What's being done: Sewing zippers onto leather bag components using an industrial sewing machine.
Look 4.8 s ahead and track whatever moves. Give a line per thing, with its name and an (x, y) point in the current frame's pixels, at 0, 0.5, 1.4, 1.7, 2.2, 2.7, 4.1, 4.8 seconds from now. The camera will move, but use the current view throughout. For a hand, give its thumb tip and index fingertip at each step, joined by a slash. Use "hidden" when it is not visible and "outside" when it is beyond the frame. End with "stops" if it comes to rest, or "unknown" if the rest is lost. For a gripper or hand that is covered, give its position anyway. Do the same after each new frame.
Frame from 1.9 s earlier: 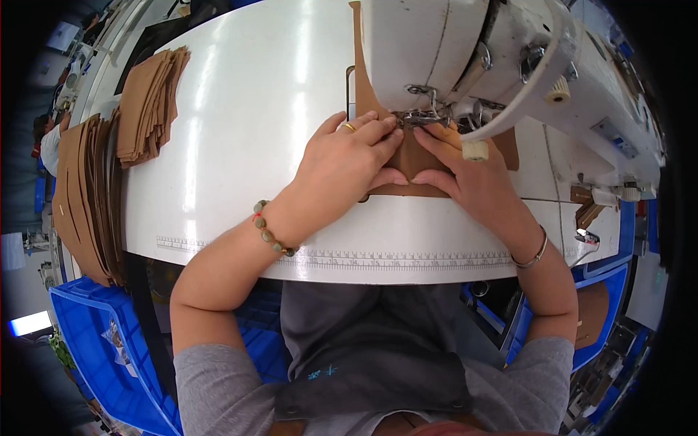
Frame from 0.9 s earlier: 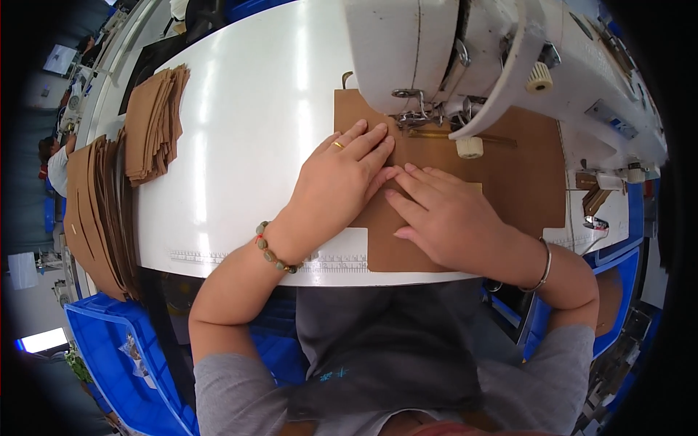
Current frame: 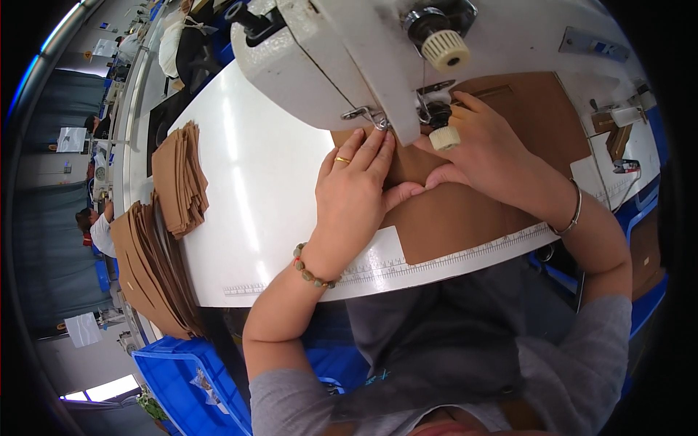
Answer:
large brown leather panel with zipper and gold tag: (469, 169) (471, 168) (470, 163) (471, 154) (498, 150) (486, 137) (472, 246) (470, 240)
red and black thread snips: (626, 167) (626, 167) (626, 167) (626, 167) (626, 167) (626, 167) (446, 215) (472, 193)
left hand: (416, 190)/(387, 138) (412, 188)/(383, 140) (415, 188)/(385, 136) (409, 178)/(383, 129) (397, 179)/(392, 138) (404, 181)/(377, 132) (423, 282)/(445, 250) (424, 291)/(446, 263)
right hand: (431, 185)/(424, 143) (426, 181)/(421, 140) (447, 123)/(474, 115) (425, 200)/(443, 177) (273, 240)/(298, 113) (348, 261)/(330, 222) (435, 180)/(402, 150) (475, 183)/(460, 158)

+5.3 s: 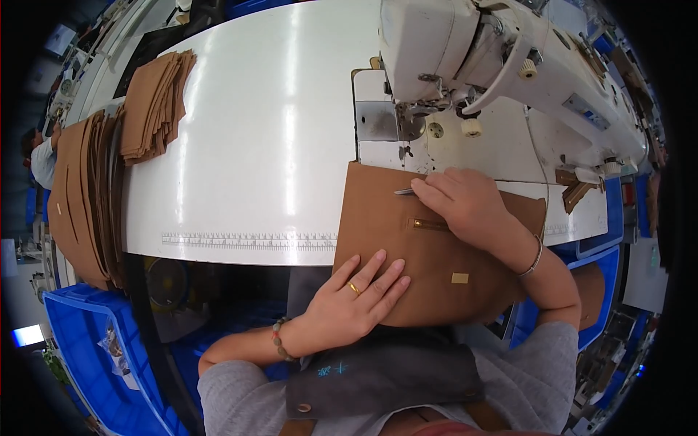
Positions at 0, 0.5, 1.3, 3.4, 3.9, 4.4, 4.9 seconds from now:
large brown leather panel with zipper and gold tag: (436, 249) (423, 260) (504, 186) (585, 296) stops
red and black thread snips: (412, 192) (456, 166) hidden (561, 212) stops
brown zipper with gold teeth: hidden hidden hidden (447, 232) (453, 232) (451, 233) (420, 228)
small brown rectangular fabric piece: hidden hidden hidden (151, 102) (150, 98) (232, 105) (393, 212)
left hand: (378, 301)/(402, 278) (366, 304)/(388, 288) (317, 266)/(323, 251) (338, 77)/(335, 59) (150, 116)/(145, 119) (228, 150)/(229, 146) (371, 233)/(361, 196)
right hand: (433, 198)/(423, 185) (466, 179)/(461, 164) (568, 248)/(570, 240) (448, 221)/(438, 210) (444, 216)/(445, 204) (446, 215)/(444, 203) (426, 222)/(416, 200)

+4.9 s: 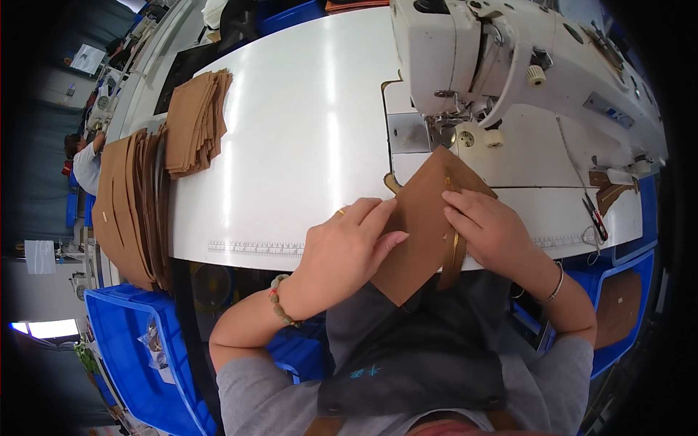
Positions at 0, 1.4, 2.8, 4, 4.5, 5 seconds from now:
brown zipper with gold teeth: (455, 238) (478, 241) (458, 206) (487, 258) stops
small brown rectangular fabric piece: (425, 223) (447, 226) (452, 217) (453, 200) (458, 202) (460, 199)
left hand: (405, 243)/(396, 208) (404, 243)/(428, 218) (414, 193)/(424, 166) (415, 276)/(431, 256) (420, 222)/(432, 196) (434, 200)/(434, 155)
right hand: (461, 232)/(450, 211) (467, 217)/(467, 201) (449, 186)/(441, 172) (464, 236)/(439, 225) (461, 291)/(439, 270) (460, 292)/(441, 272)

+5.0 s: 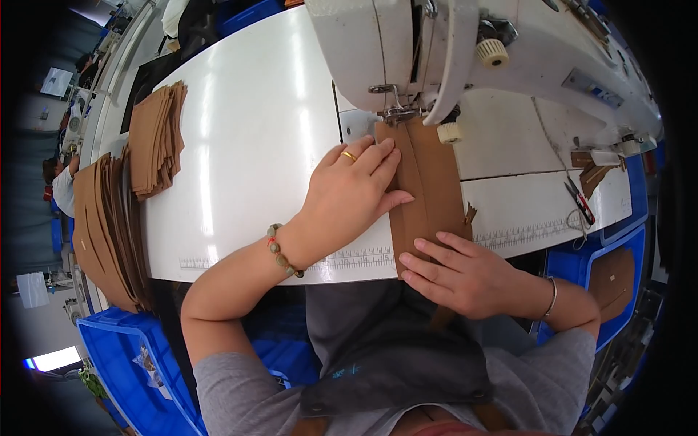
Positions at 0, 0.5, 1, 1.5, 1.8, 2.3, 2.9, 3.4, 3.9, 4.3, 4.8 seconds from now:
brown zipper with gold teeth: (465, 256) (415, 195) (419, 195) (411, 202) (408, 203) (407, 204) (407, 199) stops
left hand: (400, 198)/(395, 150) (401, 210)/(393, 154) (404, 214)/(391, 161) (395, 218)/(395, 144) (387, 217)/(393, 156) (386, 217)/(392, 159) (386, 206)/(386, 151) (389, 209)/(384, 152) (393, 202)/(393, 148) (388, 199)/(393, 141) (394, 210)/(407, 168)
right hand: (436, 292)/(412, 273) (421, 207)/(411, 188) (428, 189)/(425, 175) (421, 195)/(413, 182) (417, 184)/(413, 171) (420, 189)/(412, 171) (419, 190)/(404, 153) (416, 194)/(406, 155) (422, 191)/(411, 151) (424, 185)/(411, 145) (431, 251)/(425, 220)

